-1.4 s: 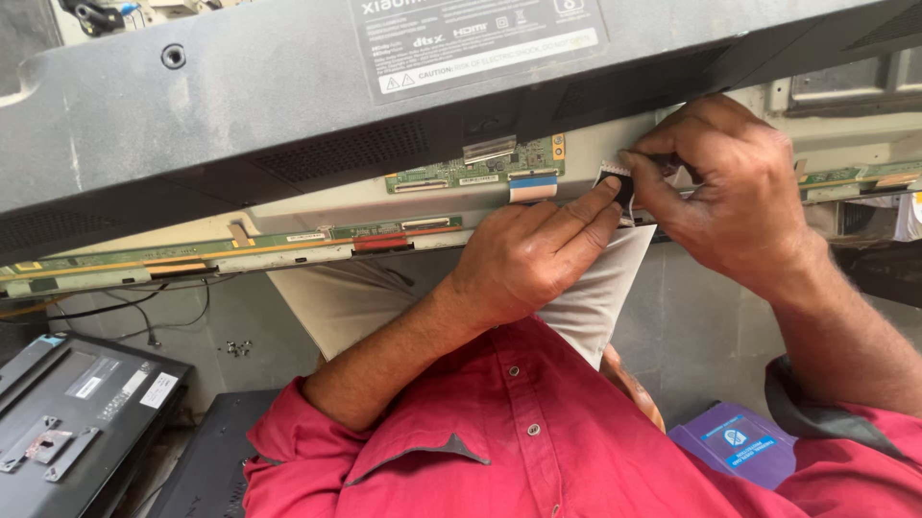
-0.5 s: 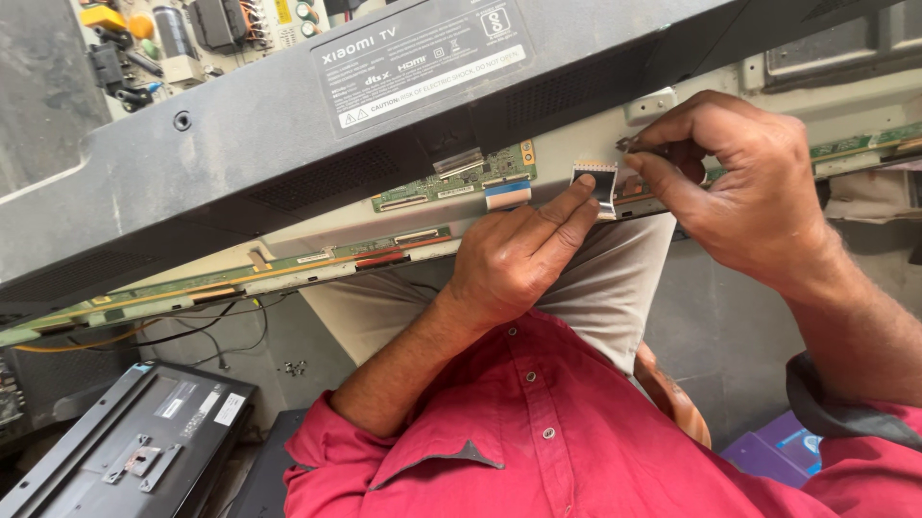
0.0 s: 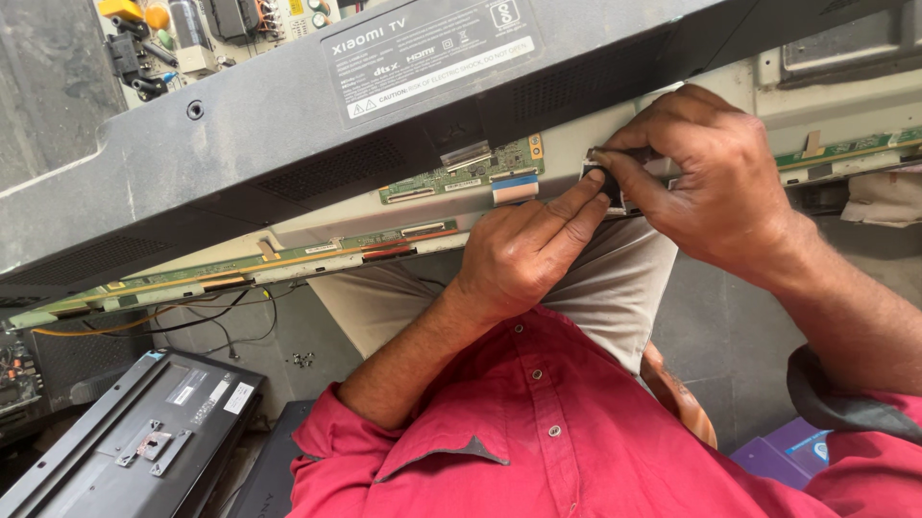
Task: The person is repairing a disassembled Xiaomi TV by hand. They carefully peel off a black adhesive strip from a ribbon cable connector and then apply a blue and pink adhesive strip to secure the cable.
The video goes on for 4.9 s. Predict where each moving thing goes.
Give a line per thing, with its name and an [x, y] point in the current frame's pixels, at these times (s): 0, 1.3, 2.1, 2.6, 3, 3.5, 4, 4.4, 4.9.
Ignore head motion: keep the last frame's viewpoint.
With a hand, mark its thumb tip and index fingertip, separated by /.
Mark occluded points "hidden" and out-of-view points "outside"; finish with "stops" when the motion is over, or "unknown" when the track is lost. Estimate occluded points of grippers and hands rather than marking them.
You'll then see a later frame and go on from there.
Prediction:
right hand: [610, 159]/[616, 143] [619, 154]/[629, 143] [624, 158]/[638, 153] [628, 146]/[638, 139] [622, 153]/[636, 150] [615, 156]/[630, 145] [664, 126]/[680, 121] [648, 152]/[658, 147] [644, 162]/[657, 153]

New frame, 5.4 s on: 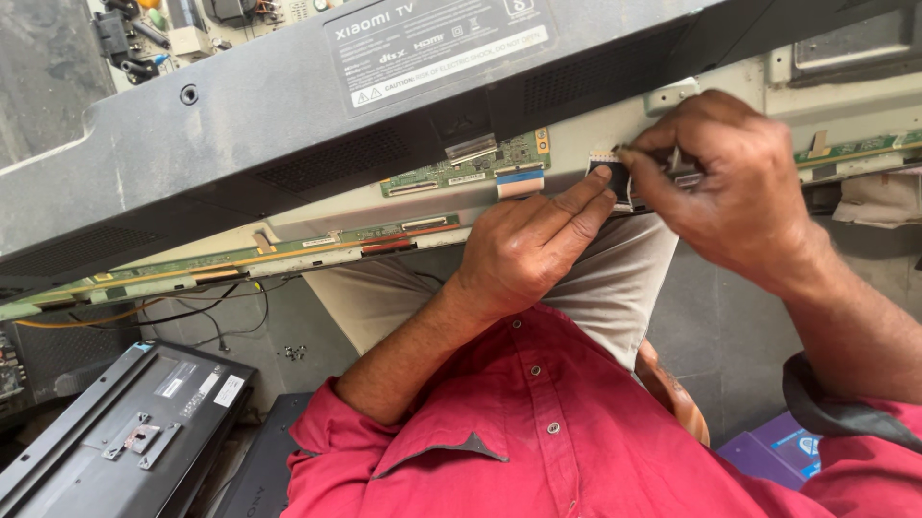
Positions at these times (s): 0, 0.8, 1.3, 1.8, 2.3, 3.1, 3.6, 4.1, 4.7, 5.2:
right hand: [632, 152]/[649, 147] [633, 144]/[642, 137] [630, 160]/[644, 151] [632, 150]/[652, 150] [655, 140]/[672, 136] [644, 158]/[663, 148] [651, 150]/[666, 148] [649, 147]/[664, 137] [635, 147]/[651, 140] [647, 144]/[657, 136]

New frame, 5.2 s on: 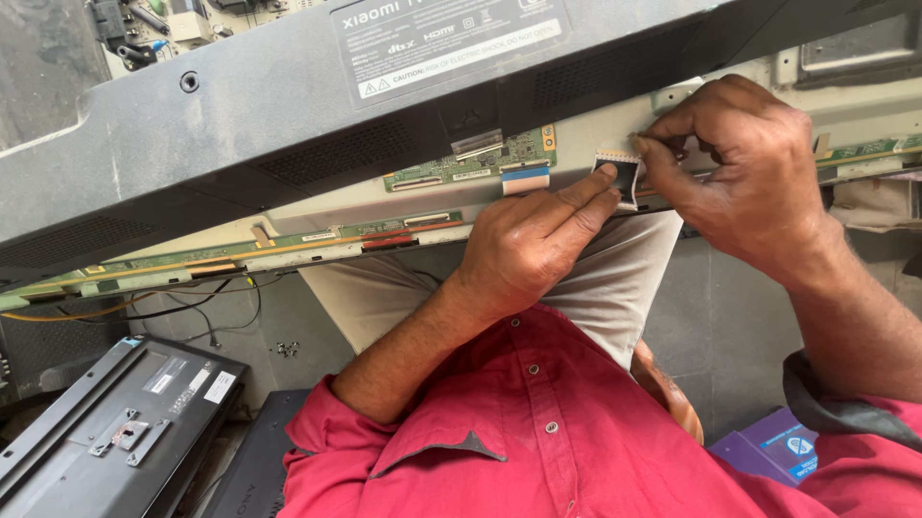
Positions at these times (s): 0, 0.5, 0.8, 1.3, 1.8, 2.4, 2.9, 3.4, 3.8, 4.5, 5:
black and white flat ribbon cable: [618, 177] [618, 177] [618, 177] [619, 177] [620, 176] [619, 177] [619, 178] [619, 178] [620, 176] [610, 182] [621, 207]
left hand: [585, 220]/[611, 188] [586, 221]/[612, 189] [585, 222]/[615, 188] [584, 222]/[611, 188] [588, 220]/[615, 188] [588, 224]/[614, 187] [588, 224]/[614, 188] [588, 224]/[614, 188] [586, 223]/[615, 189] [589, 236]/[613, 195] [626, 266]/[636, 234]
right hand: [649, 144]/[659, 136] [648, 154]/[662, 145] [646, 151]/[661, 146] [645, 145]/[657, 135] [648, 146]/[657, 139] [636, 142]/[649, 133] [636, 138]/[648, 132] [640, 142]/[650, 134] [642, 132]/[662, 130] [689, 197]/[696, 193] [672, 169]/[670, 173]

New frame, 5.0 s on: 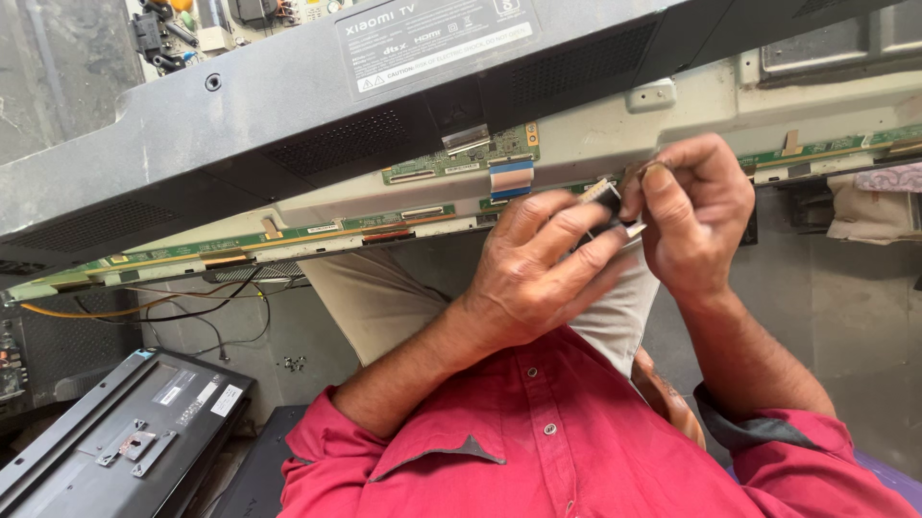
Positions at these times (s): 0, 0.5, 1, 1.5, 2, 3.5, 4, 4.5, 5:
black and white flat ribbon cable: [611, 209] [630, 240] [598, 177] [600, 181] [608, 178] [621, 186] stops
left hand: [616, 263]/[623, 230] [578, 259]/[621, 234] [575, 216]/[587, 179] [576, 211]/[592, 181] [591, 211]/[606, 177] [601, 206]/[615, 165] [604, 200]/[619, 158] stops
right hand: [658, 173]/[658, 178] [623, 157]/[613, 168] [837, 145]/[838, 150] [826, 206]/[836, 210] [655, 153]/[670, 152] [645, 172]/[668, 154] [647, 163]/[668, 152] stops

